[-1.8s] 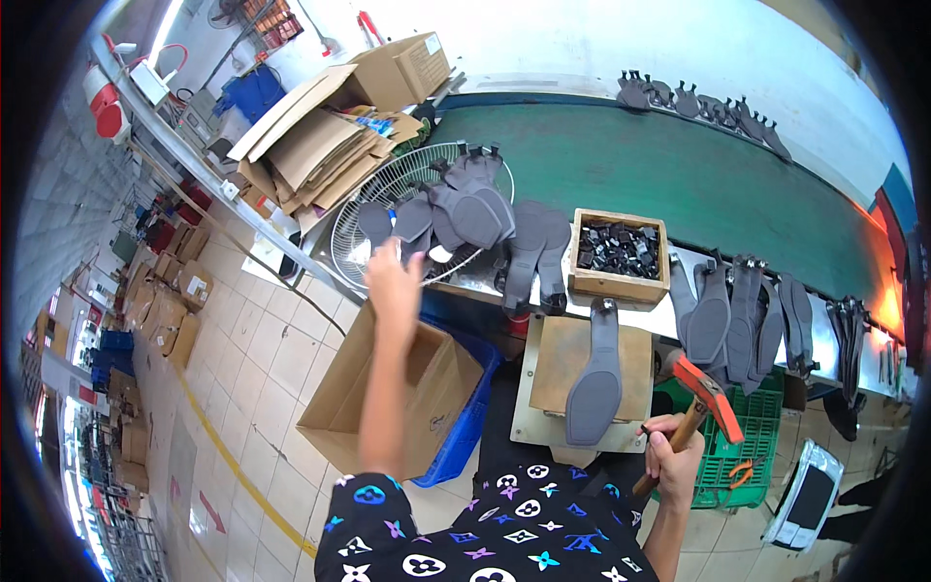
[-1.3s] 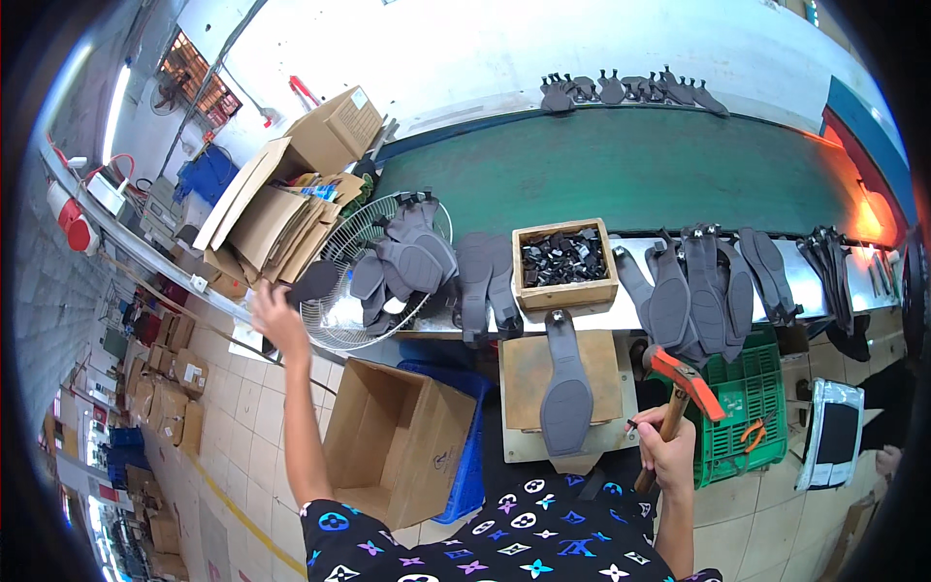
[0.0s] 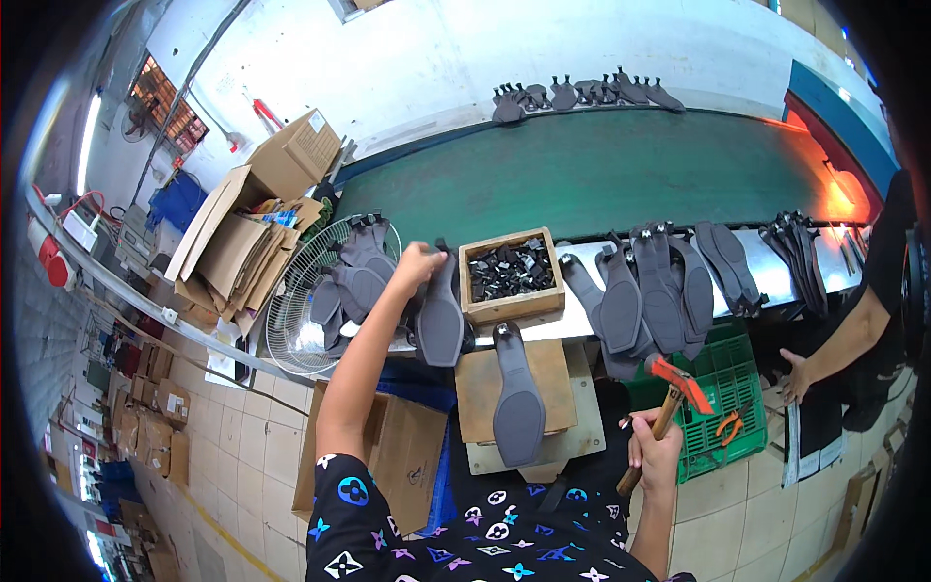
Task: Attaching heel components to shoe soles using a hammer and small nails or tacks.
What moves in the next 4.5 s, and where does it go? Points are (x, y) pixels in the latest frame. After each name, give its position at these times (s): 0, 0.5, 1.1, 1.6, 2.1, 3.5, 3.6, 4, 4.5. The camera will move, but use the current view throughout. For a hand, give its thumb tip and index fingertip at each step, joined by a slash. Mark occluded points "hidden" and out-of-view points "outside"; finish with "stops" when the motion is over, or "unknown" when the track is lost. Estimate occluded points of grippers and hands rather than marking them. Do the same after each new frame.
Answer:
red-headed hammer with wooden handle: (668, 410) (659, 411) (574, 328) (550, 342) (531, 374) (651, 418) (655, 429) (546, 390) (536, 379)
gray heeled shoe sole: (516, 399) (516, 399) (523, 414) (528, 437) (532, 447) (525, 436) (527, 437) (531, 438) (522, 527)
small black heel tip: (624, 422) (616, 426) (533, 351) (523, 361) hidden (522, 369) (522, 369) (522, 369) (523, 471)
left hand: (441, 251)/(421, 240) (450, 275)/(439, 260) (529, 351)/(520, 337) (530, 375)/(520, 359) (526, 382)/(521, 361) (538, 407)/(485, 333) (538, 410)/(485, 334) (535, 409)/(509, 344) (523, 493)/(540, 477)
right hand: (639, 420)/(637, 421) (630, 423)/(627, 425) (549, 346)/(550, 347) (531, 355)/(535, 347) (549, 378)/(531, 365) (563, 430)/(566, 391) (556, 432)/(559, 391) (569, 415)/(561, 382) (560, 402)/(542, 370)

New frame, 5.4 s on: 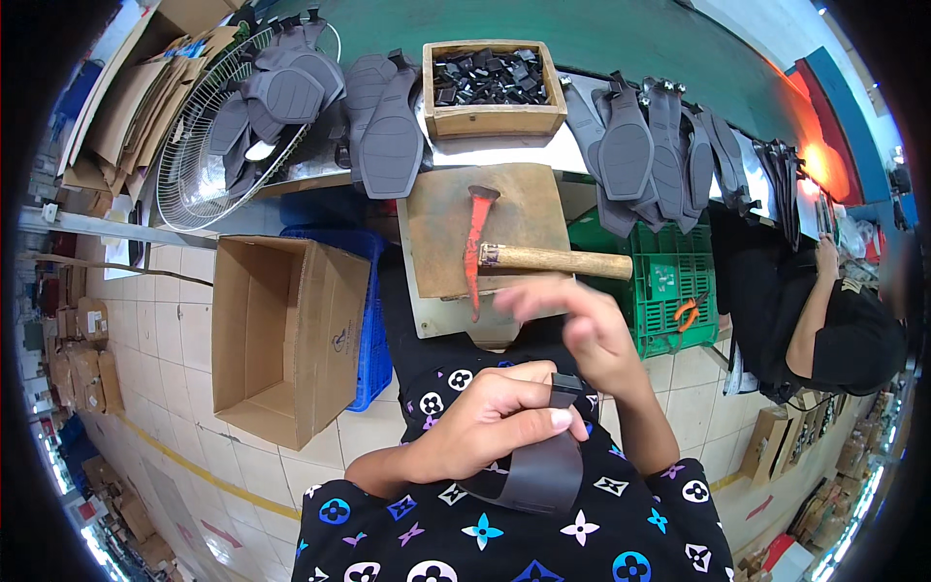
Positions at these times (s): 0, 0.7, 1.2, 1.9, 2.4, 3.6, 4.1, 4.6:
red-headed hammer with wooden handle: (521, 258) (625, 203) (626, 233) (515, 241) (527, 252) stops
gray heeled shoe sole: (547, 466) (509, 288) (519, 273) (547, 447) (539, 481) (455, 279) (150, 188) (203, 176)
small black heel tip: (566, 383) (490, 190) (494, 186) (544, 369) (585, 416) (459, 184) hidden hidden
left hand: (565, 411)/(576, 430) (498, 223)/(500, 195) (497, 216)/(483, 175) (542, 411)/(540, 411) (576, 442)/(595, 447) (426, 335)/(429, 293) (139, 185)/(143, 171) (203, 175)/(205, 165)
right hand: (557, 343)/(526, 316) (606, 265)/(595, 249) (594, 279)/(596, 260) (551, 277)/(548, 246) (593, 440)/(568, 401) (571, 242)/(556, 196) (616, 258)/(609, 248) (656, 215)/(652, 209)

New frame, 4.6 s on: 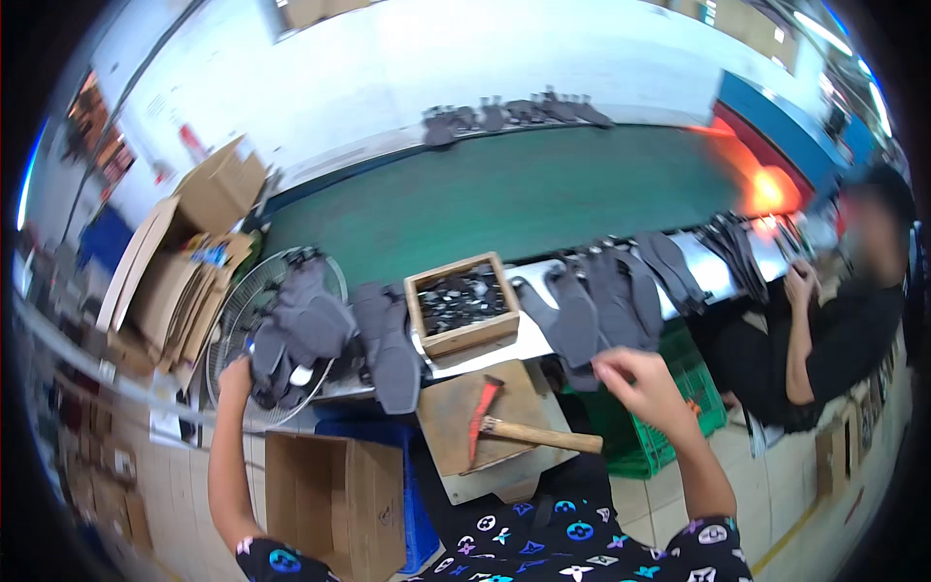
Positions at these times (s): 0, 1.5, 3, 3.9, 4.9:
gray heeled shoe sole: (575, 317) (579, 509) (204, 356) (244, 372) (243, 378)
gray heeled shoe sole: (541, 314) (541, 314) (541, 314) (557, 321) (496, 457)
left hand: (246, 372)/(246, 363) (503, 467)/(518, 452) (148, 395)/(150, 391) (253, 407)/(242, 400) (482, 468)/(448, 374)
right hand: (603, 372)/(602, 366) (606, 558)/(599, 545) (589, 438)/(577, 439) (578, 351)/(597, 330) (603, 467)/(600, 449)

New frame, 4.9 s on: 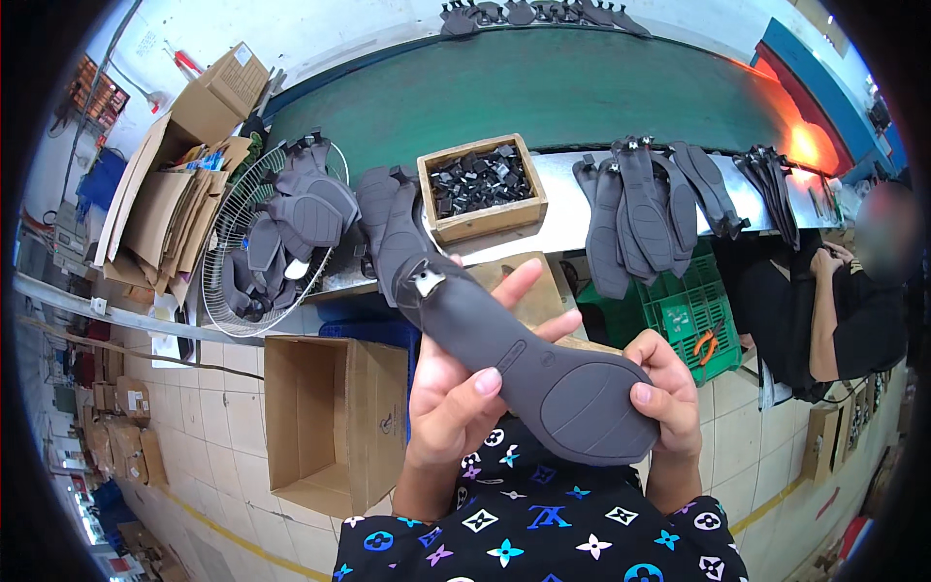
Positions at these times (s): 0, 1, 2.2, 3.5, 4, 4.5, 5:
red-headed hammer with wooden handle: (576, 345) (684, 341) (676, 378) (601, 313) (538, 258) (500, 288) (562, 297)
gray heeled shoe sole: (521, 364) (517, 345) (523, 350) (507, 346) (530, 355) stops
small black heel tip: hidden hidden hidden (551, 330) (505, 281) stops
left hand: (498, 377)/(460, 255) (504, 301)/(482, 272) (466, 173)/(469, 169) (499, 281)/(482, 249) (507, 295)/(497, 275) stops
right hand: (637, 389)/(633, 365) (636, 364)/(640, 373) (625, 379)/(615, 378) (562, 339)/(556, 323) (522, 285)/(522, 273) (514, 297)/(505, 281) (555, 328)/(553, 289)

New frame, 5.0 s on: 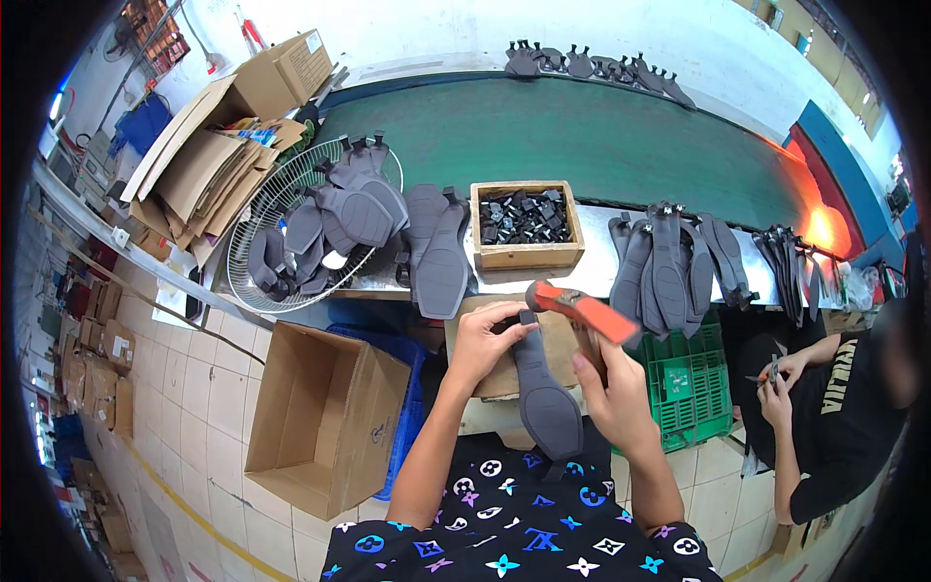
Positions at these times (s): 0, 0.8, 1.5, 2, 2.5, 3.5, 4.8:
red-headed hammer with wooden handle: (594, 327) (572, 332) (579, 320) (641, 317) (550, 359) (575, 357) (805, 485)
gray heeled shoe sole: (543, 390) (542, 395) (541, 388) (544, 404) (569, 509) (586, 545) (557, 401)
small black heel tip: (527, 316) (524, 315) (522, 314) (525, 331) (572, 446) (613, 476) (532, 325)
left hand: (528, 328)/(527, 309) (530, 332)/(527, 310) (532, 355)/(497, 289) (520, 346)/(521, 328) (568, 475)/(578, 475) (603, 503)/(610, 521) (543, 360)/(524, 311)
right hand: (579, 357)/(583, 322) (563, 368)/(576, 327) (580, 346)/(583, 330) (620, 333)/(624, 311) (567, 379)/(554, 346) (652, 443)/(593, 486) (729, 470)/(702, 453)

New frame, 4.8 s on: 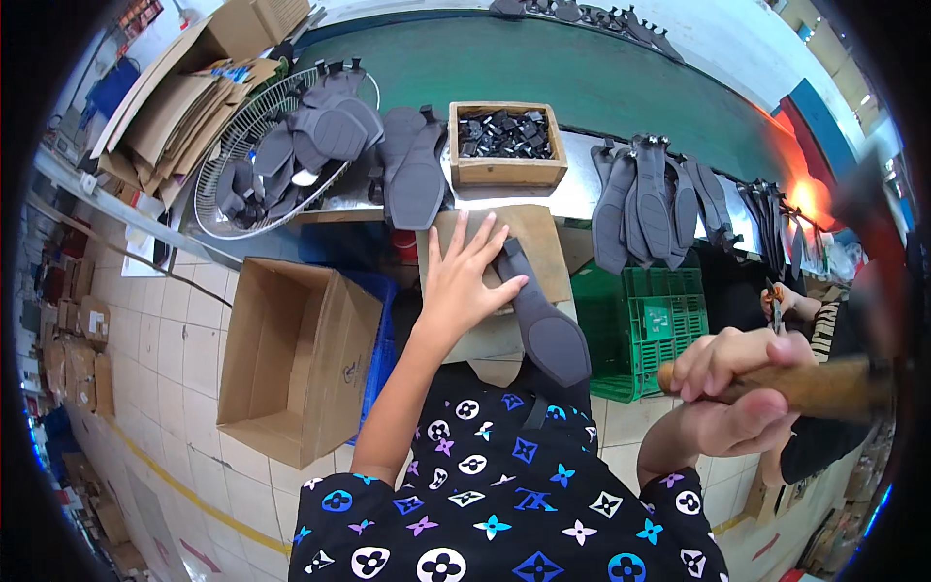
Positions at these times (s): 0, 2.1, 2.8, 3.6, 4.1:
red-headed hammer with wooden handle: (829, 386) (514, 285) stops
gray heeled shoe sole: (541, 317) (584, 443) (672, 334) (664, 317) (664, 317)
gray heeled shoe sole: (652, 198) (652, 198) (652, 198) (652, 192) (451, 307)
small black heel tip: (511, 246) (590, 378) hidden hidden hidden
left hand: (522, 283)/(503, 232) (590, 389)/(585, 384) (581, 363)/(588, 340) (554, 354)/(560, 338) (471, 289)/(483, 265)
right hand: (741, 378)/(713, 355) (598, 375)/(576, 355) (717, 320)/(717, 314) (636, 229)/(676, 214) (535, 313)/(559, 255)

